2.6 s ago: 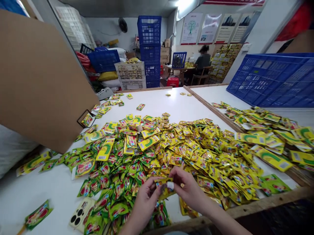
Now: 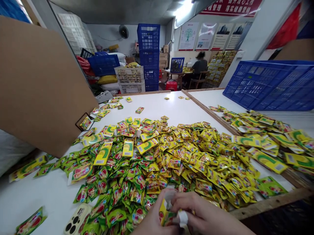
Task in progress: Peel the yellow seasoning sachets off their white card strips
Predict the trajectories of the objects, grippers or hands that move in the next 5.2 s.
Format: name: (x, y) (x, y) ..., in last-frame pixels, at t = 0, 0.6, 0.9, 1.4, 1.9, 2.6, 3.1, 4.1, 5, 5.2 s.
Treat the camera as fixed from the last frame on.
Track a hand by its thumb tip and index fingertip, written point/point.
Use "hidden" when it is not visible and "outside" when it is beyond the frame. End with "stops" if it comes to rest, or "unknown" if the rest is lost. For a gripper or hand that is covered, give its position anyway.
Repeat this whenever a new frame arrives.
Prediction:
yellow card box: (128, 148) (128, 148) (128, 148) (128, 148) (128, 148) (128, 139) (148, 180) (164, 203) hidden hidden
bunch of seasoning sachets: hidden (154, 184) (152, 182) (153, 183) (151, 179) (174, 177) (162, 171) (168, 205) hidden hidden
left hand: outside/(177, 192) (139, 178)/(137, 182) (138, 181)/(137, 189) (130, 178)/(127, 171) (147, 181)/(146, 173) (134, 147)/(133, 142) (163, 188)/(160, 180) (178, 223)/(176, 195) (135, 169)/(138, 163) (138, 169)/(143, 167)
right hand: (178, 214)/(171, 224) (166, 180)/(166, 177) (161, 180)/(162, 185) (161, 186)/(159, 188) (156, 179)/(156, 168) (172, 180)/(170, 176) (165, 175)/(159, 172) (174, 203)/(166, 212) (155, 174)/(156, 176) (155, 171)/(158, 176)

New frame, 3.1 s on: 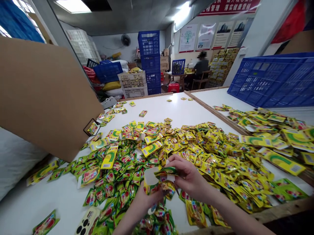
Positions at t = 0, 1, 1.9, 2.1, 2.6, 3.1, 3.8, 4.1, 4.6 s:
yellow card box: (152, 182) (169, 205) hidden hidden hidden hidden hidden hidden hidden
yellow card box: (109, 157) (109, 157) (109, 157) (109, 157) (109, 157) (111, 151) (153, 192) (160, 197) (187, 182)
bunch of seasoning sachets: (165, 173) (174, 208) hidden hidden hidden hidden hidden hidden hidden
bunch of seasoning sachets: hidden hidden (156, 177) (151, 175) (153, 176) (167, 189) (158, 179) (165, 188) hidden
left hand: (167, 190)/(164, 182) (185, 227)/(182, 197) (140, 171)/(143, 166) (143, 171)/(148, 170) (152, 178)/(152, 182) (116, 153)/(108, 147) (169, 201)/(166, 187) (174, 212)/(172, 196) (176, 212)/(170, 178)
right hand: (169, 177)/(162, 174) (180, 206)/(171, 214) (160, 176)/(161, 179) (159, 173)/(163, 178) (156, 179)/(154, 169) (173, 185)/(168, 187) (170, 184)/(156, 184) (176, 193)/(163, 193) (207, 183)/(201, 189)

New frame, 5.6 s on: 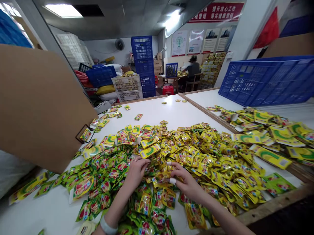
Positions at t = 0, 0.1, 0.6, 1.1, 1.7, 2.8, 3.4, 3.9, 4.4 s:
yellow card box: (150, 151) (150, 151) (150, 151) (151, 149) (159, 177) (179, 217) (191, 218) hidden hidden
bunch of seasoning sachets: (163, 178) (160, 178) (170, 179) (178, 197) (171, 156) (179, 203) hidden hidden hidden
bunch of seasoning sachets: hidden hidden hidden hidden hidden hidden hidden (168, 194) (162, 186)
left hand: (149, 164)/(153, 163) (150, 166)/(154, 166) (166, 171)/(166, 178) (152, 158)/(150, 149) (168, 185)/(167, 179) outside outside/(192, 199) (151, 167)/(148, 164) (158, 175)/(161, 177)
right hand: (171, 179)/(169, 181) (167, 178)/(168, 180) (173, 176)/(175, 166) (186, 203)/(177, 203) (168, 161)/(167, 157) (195, 205)/(185, 210) (207, 209)/(203, 212) (178, 192)/(178, 188) (173, 187)/(169, 185)

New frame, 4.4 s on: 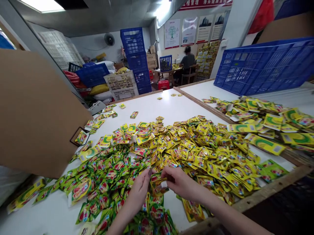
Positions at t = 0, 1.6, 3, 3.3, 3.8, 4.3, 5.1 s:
yellow card box: (145, 138) hidden (164, 196) (156, 192) (166, 198) (165, 197) (223, 135)
bunch of seasoning sachets: (158, 183) (172, 166) (165, 178) (162, 182) (166, 182) (162, 184) hidden
right hand: (169, 184)/(165, 182) (172, 155)/(175, 162) (165, 168)/(167, 172) (167, 188)/(166, 193) (172, 170)/(172, 174) (168, 184)/(164, 181) (231, 154)/(228, 145)

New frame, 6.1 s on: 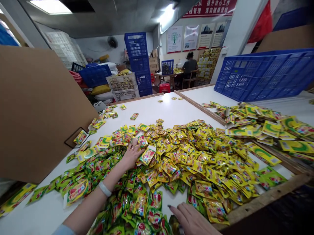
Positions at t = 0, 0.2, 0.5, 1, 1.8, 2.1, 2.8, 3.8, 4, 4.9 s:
yellow card box: (138, 157) (139, 152) (141, 174) (156, 197) (165, 207) (166, 205) (170, 212) (176, 210) (226, 147) hidden
bunch of seasoning sachets: (175, 224) (180, 223) (174, 175) (159, 174) (162, 185) (168, 191) hidden hidden hidden hidden
left hand: (134, 159)/(144, 149) (137, 158)/(140, 147) (148, 175)/(149, 172) (170, 208)/(164, 204) (180, 221)/(169, 211) (179, 224)/(173, 215) (184, 232)/(176, 223) outside/(187, 203) (171, 198)/(170, 183) (150, 184)/(156, 175)
right hand: (184, 221)/(172, 212) (197, 226)/(184, 222) (178, 181)/(174, 167) (173, 182)/(166, 180) (175, 188)/(164, 188) (177, 186)/(173, 189) (165, 184)/(164, 185) (177, 227)/(176, 228) (228, 161)/(225, 157) (184, 180)/(184, 183)

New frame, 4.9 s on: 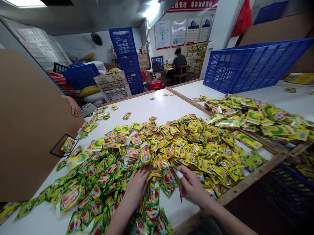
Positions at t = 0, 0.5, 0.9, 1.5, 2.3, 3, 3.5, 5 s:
yellow card box: (145, 153) (145, 153) (145, 153) (152, 168) (164, 197) (189, 161) hidden hidden
bunch of seasoning sachets: (169, 178) (153, 173) (168, 177) (178, 169) (161, 182) hidden hidden hidden
left hand: (146, 180)/(151, 171) (151, 178)/(155, 173) (160, 170)/(163, 171) unknown
right hand: (177, 172)/(177, 175) (160, 174)/(162, 176) (171, 179)/(166, 175) (178, 171)/(180, 172) (173, 186)/(160, 191) (202, 162)/(196, 161) (159, 177)/(152, 174) unknown

